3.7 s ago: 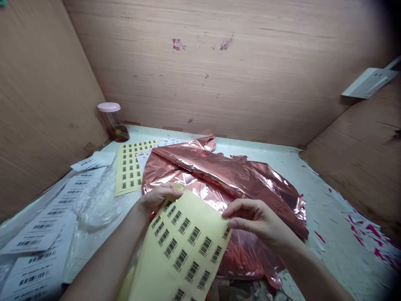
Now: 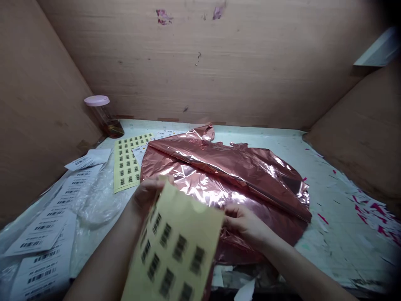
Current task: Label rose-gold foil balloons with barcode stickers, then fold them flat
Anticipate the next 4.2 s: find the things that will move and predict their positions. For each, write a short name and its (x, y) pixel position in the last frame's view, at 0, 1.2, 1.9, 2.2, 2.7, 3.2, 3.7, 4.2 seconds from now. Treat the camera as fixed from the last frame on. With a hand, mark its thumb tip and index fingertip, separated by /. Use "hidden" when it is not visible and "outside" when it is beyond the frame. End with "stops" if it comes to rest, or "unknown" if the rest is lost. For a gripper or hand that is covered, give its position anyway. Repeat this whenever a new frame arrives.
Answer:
yellow barcode sticker sheet: (175, 249) (208, 255) (193, 263) (190, 245) (198, 230) (193, 237) (192, 232) (194, 234)
stack of rose-gold foil balloons: (226, 188) (230, 178) (222, 191) (225, 187) stops
left hand: (168, 189)/(170, 194) (200, 210)/(221, 206) (202, 247)/(218, 258) (183, 200)/(192, 210) (192, 193)/(197, 188) (198, 185)/(203, 187) (194, 186)/(196, 185) (194, 187)/(195, 184)
right hand: (215, 224)/(217, 224) (220, 210)/(237, 200) (239, 135)/(244, 143) (234, 137)/(237, 148) (229, 181)/(235, 183) (202, 182)/(198, 180) stops

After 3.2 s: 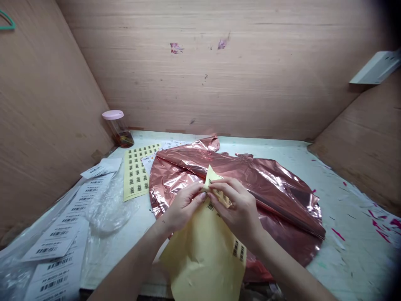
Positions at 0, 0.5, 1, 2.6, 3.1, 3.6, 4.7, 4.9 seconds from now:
yellow barcode sticker sheet: (206, 247) (204, 241) (206, 243) (183, 186) (196, 230) (208, 224) (208, 230) (207, 230)
left hand: (209, 195)/(213, 196) (204, 195)/(206, 194) (204, 196)/(205, 193) (160, 166)/(159, 161) (186, 180)/(188, 177) (199, 183)/(196, 177) (201, 187)/(200, 182) (199, 187)/(201, 180)
right hand: (213, 192)/(208, 190) (211, 192)/(204, 192) (213, 191)/(206, 191) (230, 276)/(216, 270) (246, 163)/(247, 169) (204, 179)/(203, 178) (206, 183)/(201, 185) (206, 182)/(202, 185)

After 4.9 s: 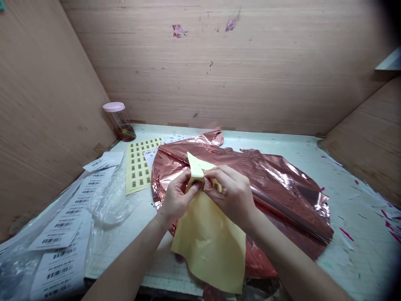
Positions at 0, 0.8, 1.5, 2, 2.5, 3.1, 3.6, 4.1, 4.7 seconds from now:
yellow barcode sticker sheet: (210, 227) (179, 180) (192, 211) (222, 251) (235, 236) (239, 233) (220, 225) (210, 233) (213, 235)
stack of rose-gold foil balloons: (243, 194) (243, 194) (244, 197) (237, 184) (237, 185) (242, 194) stops
left hand: (202, 183)/(204, 176) (167, 161)/(163, 155) (160, 160)/(166, 154) (210, 219)/(217, 213) (228, 212)/(236, 214) (202, 206)/(208, 200) (210, 193)/(209, 176) (214, 199)/(216, 192) (221, 202)/(217, 195)
right hand: (209, 177)/(205, 181) (224, 260)/(219, 255) (222, 264)/(227, 267) (229, 201)/(235, 213) (226, 166)/(234, 178) (252, 135)/(255, 134) (228, 196)/(227, 190) (225, 191)/(220, 192) (223, 194)/(219, 198)

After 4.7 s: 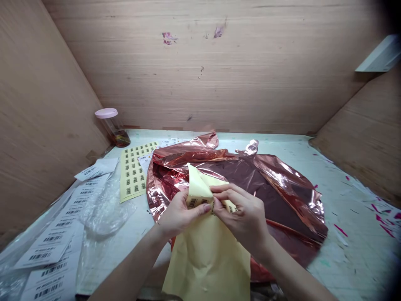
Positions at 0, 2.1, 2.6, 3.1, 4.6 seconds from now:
stack of rose-gold foil balloons: (238, 194) (238, 194) (235, 202) (238, 184) (238, 192)
right hand: (218, 198)/(213, 203) (220, 265)/(217, 263) outside (235, 179)/(238, 185) (217, 198)/(211, 199)

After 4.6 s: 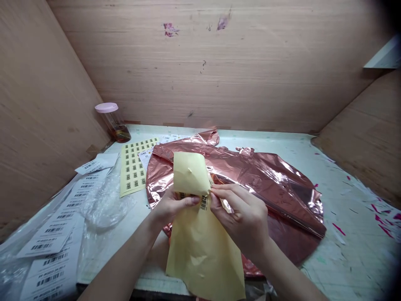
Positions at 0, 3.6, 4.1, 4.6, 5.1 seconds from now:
yellow barcode sticker sheet: (204, 234) (235, 290) (174, 296) (125, 300) (184, 297)
stack of rose-gold foil balloons: (237, 188) (235, 195) (236, 203) (233, 194) (228, 173)
left hand: (199, 200)/(201, 190) outside/(217, 275) unknown
right hand: (215, 194)/(210, 195) (224, 200)/(231, 204) (236, 195)/(229, 181) (251, 244)/(225, 230) (249, 205)/(233, 200)

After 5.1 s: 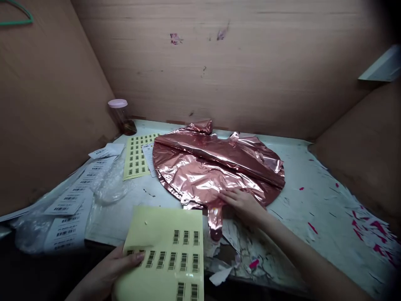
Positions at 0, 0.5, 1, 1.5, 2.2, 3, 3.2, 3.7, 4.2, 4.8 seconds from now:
yellow barcode sticker sheet: (163, 255) (206, 278) (204, 289) (207, 277) (206, 273) (206, 271) (206, 272) (206, 274) (204, 268) (206, 270)
left hand: (148, 251)/(155, 246) (194, 238)/(178, 211) (220, 288)/(220, 264) (224, 274)/(221, 254) (223, 273)/(221, 266) (224, 272)/(220, 265) (225, 274)/(221, 266) (223, 272)/(220, 266) stops
right hand: (231, 197)/(218, 192) (224, 221)/(218, 208) (235, 289)/(227, 277) (227, 264)/(223, 263) (227, 265)/(226, 266) (229, 267)/(226, 266) (229, 267)/(229, 269) (229, 264)/(229, 271) (226, 249)/(221, 249) (229, 263)/(233, 270)

